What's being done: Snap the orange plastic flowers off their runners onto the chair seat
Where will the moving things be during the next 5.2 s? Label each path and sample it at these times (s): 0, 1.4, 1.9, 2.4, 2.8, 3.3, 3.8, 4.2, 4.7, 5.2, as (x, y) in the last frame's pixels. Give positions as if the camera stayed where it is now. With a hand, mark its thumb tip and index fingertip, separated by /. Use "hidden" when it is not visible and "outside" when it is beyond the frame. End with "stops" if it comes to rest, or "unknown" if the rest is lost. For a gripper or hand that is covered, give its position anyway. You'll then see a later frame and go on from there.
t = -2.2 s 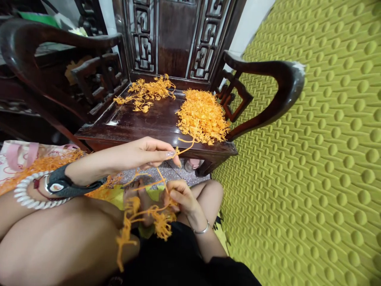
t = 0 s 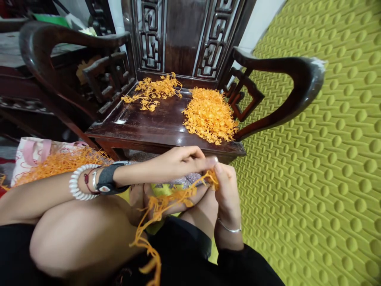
orange plastic flower runner: (164, 205) (178, 224) (170, 217) (183, 185) (184, 171) (183, 187) (184, 165) (181, 153) (179, 160) (187, 164)
left hand: (215, 161)/(207, 166) (203, 200)/(183, 211) (207, 188)/(184, 205) (190, 145)/(172, 156) (189, 138)/(180, 150) (199, 159)/(178, 170) (191, 144)/(183, 155) (191, 131)/(191, 144) (192, 129)/(192, 141) (193, 139)/(188, 152)

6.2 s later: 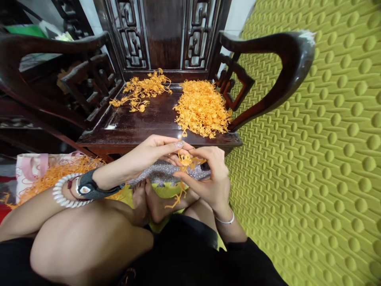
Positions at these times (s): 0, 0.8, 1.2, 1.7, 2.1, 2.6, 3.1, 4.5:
orange plastic flower runner: (185, 167) (171, 176) (160, 134) (160, 170) (166, 161) (169, 159) (183, 150) (177, 205)
small orange plastic flower: hidden (194, 180) (218, 184) (223, 130) hidden hidden hidden hidden
left hand: (186, 147)/(193, 148) (190, 151)/(183, 170) (139, 105)/(145, 133) (162, 123)/(161, 154) (158, 119)/(159, 138) (168, 122)/(167, 138) (162, 133)/(153, 104) (179, 164)/(164, 185)
right hand: (178, 169)/(190, 155) (193, 183)/(197, 190) (221, 188)/(217, 195) (219, 133)/(218, 130) (214, 95)/(214, 97) (177, 164)/(170, 145) (196, 138)/(189, 143) unknown

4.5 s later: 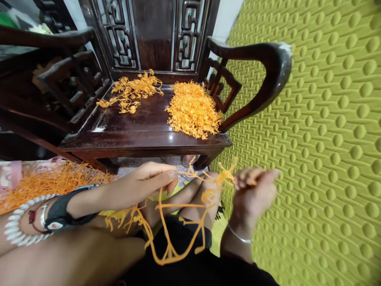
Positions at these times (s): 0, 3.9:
left hand: (177, 169)/(162, 190) (64, 107)/(66, 112)

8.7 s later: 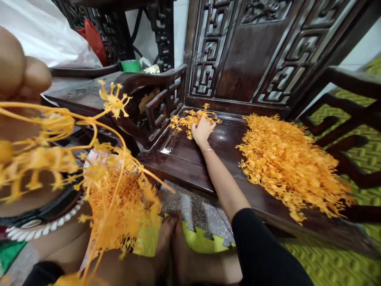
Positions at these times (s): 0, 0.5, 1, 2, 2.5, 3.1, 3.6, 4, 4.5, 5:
right hand: (197, 123)/(200, 117) (197, 145)/(163, 150) outside outside unknown

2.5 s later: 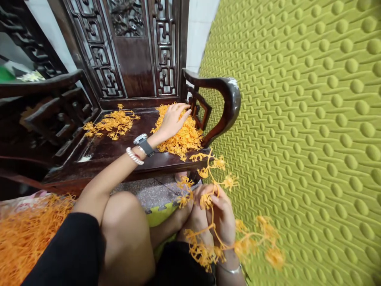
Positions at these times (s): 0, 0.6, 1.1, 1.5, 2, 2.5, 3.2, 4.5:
orange plastic flower runner: (220, 222) (197, 210) (165, 176) (173, 182) (163, 193) (156, 208) (151, 214) (159, 208)
left hand: (190, 112)/(190, 109) (189, 172)/(197, 171) (170, 157)/(178, 163) (177, 180)/(174, 192) (163, 178)/(151, 198) (171, 187)/(163, 208) (173, 200)/(159, 214) (167, 205)/(158, 227)
right hand: (212, 193)/(203, 197) (182, 178)/(173, 173) (231, 174)/(214, 168) (188, 184)/(184, 191) (214, 174)/(211, 169) (194, 192)/(169, 170) (201, 168)/(190, 197) (200, 174)/(196, 192)

